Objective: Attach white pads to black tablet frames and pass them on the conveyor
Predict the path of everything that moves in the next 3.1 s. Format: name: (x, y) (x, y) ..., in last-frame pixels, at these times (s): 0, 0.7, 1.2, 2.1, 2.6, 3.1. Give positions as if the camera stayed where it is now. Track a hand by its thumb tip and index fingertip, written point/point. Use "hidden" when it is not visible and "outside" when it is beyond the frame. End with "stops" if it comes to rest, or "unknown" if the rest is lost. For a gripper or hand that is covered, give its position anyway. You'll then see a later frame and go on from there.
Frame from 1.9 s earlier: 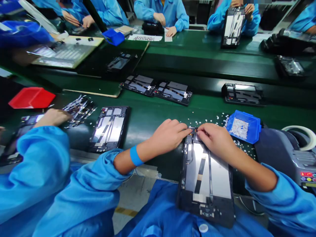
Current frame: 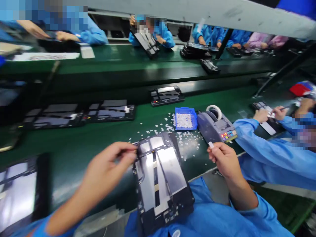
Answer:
black tablet frame: (160, 181) (164, 183) (165, 184) (167, 183) stops
left hand: (135, 153)/(135, 150) (130, 161)/(132, 163) (133, 161)/(135, 162) (137, 147)/(138, 151) (137, 147)/(138, 149) (140, 147)/(139, 143)
right hand: (211, 148)/(210, 152) (152, 145)/(144, 144) (151, 147)/(143, 146) (152, 145)/(144, 146) stops

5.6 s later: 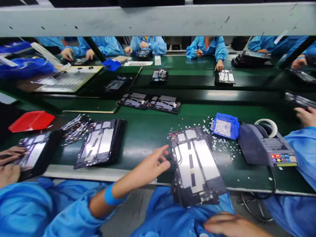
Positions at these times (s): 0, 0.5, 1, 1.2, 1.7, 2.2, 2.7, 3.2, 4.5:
black tablet frame: (195, 166) (194, 174) stops
left hand: (166, 159)/(167, 145) (176, 165)/(177, 141) (181, 137)/(183, 138) (179, 137)/(183, 139) (179, 141)/(182, 141) (182, 143)/(181, 145) (181, 141)/(181, 145) (182, 142)/(183, 147) (181, 143)/(182, 143)
right hand: outside/(219, 236) (223, 199)/(215, 182) (206, 143)/(200, 145) (186, 136)/(181, 138) (186, 137)/(185, 139) (186, 139)/(183, 141) (187, 139)/(186, 142) (188, 139)/(186, 143) (191, 139)/(191, 143)

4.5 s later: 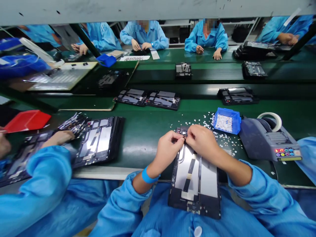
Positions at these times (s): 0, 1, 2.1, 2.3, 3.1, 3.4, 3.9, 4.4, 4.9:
black tablet frame: (196, 172) (195, 169) (195, 172) (196, 172) (197, 168) (197, 167) (197, 167) (192, 162) (200, 169)
small piece of white tape: hidden hidden hidden hidden hidden hidden hidden (279, 161) (227, 145)
left hand: (181, 139)/(182, 140) (179, 138)/(179, 139) (178, 136)/(184, 135) (177, 136)/(183, 135) (175, 155)/(172, 135) (174, 147)/(178, 136) (170, 143)/(174, 136) (169, 142)/(178, 134) (198, 148)/(201, 140)
right hand: (192, 136)/(192, 139) (225, 126)/(226, 130) (189, 131)/(192, 138) (189, 131)/(192, 137) (207, 137)/(207, 135) (202, 141)/(199, 136) (247, 156)/(243, 148) (286, 158)/(281, 161) (228, 147)/(225, 149)

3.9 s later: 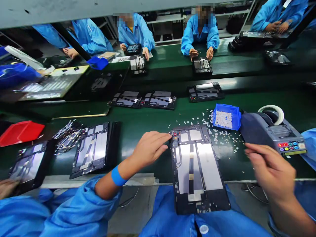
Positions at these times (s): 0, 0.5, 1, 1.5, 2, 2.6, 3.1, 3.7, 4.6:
black tablet frame: (197, 169) (193, 163) (201, 172) (197, 171) stops
small piece of white tape: hidden (282, 155) (227, 144) hidden hidden hidden hidden hidden hidden
left hand: (168, 146)/(172, 137) (167, 145)/(175, 135) (197, 150)/(199, 141) (167, 140)/(168, 143) (172, 145)/(174, 145) (176, 134)/(177, 138) (176, 132)/(177, 137) (176, 133)/(176, 134) (170, 147)/(168, 133)
right hand: (249, 154)/(245, 146) (290, 153)/(284, 155) (229, 146)/(226, 149) (188, 132)/(182, 131) (186, 135)/(181, 133) (189, 135)/(184, 135) (187, 136)/(184, 135) (187, 135)/(184, 135) (211, 134)/(204, 129)

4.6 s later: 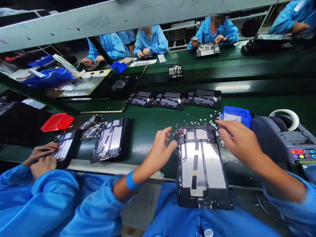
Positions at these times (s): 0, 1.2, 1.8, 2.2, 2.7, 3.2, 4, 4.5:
black tablet frame: (201, 167) (95, 139) (101, 139) stops
black tablet frame: (203, 99) (215, 89) (197, 156) (201, 168) stops
left hand: (176, 143)/(175, 130) (128, 130)/(128, 123) (178, 147)/(180, 146) (184, 150)/(181, 131) (182, 130)/(183, 131) (181, 136)/(184, 132) (183, 135)/(185, 138) (183, 135)/(185, 137)
right hand: (216, 133)/(211, 128) (231, 85)/(228, 87) (235, 224)/(227, 222) (225, 182)/(221, 158) (213, 144)/(207, 136) (187, 132)/(186, 134) (189, 132)/(189, 137) (189, 132)/(190, 136)

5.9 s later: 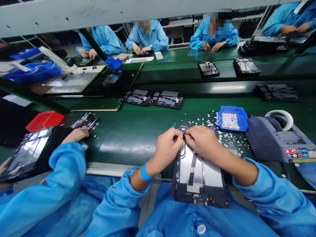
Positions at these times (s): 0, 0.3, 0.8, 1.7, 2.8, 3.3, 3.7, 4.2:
small piece of white tape: hidden hidden hidden hidden hidden (293, 161) (211, 138) hidden
left hand: (179, 137)/(181, 138) (180, 138)/(183, 140) (177, 134)/(178, 137) (177, 135)/(182, 130) (175, 136)/(183, 134) (176, 136)/(185, 133) (206, 142)/(207, 136) (178, 136)/(179, 138)
right hand: (187, 135)/(187, 138) (189, 134)/(187, 137) (232, 124)/(232, 127) (188, 127)/(191, 133) (292, 163)/(285, 159) (290, 160)/(291, 167) (214, 139)/(209, 143) (195, 129)/(188, 128)

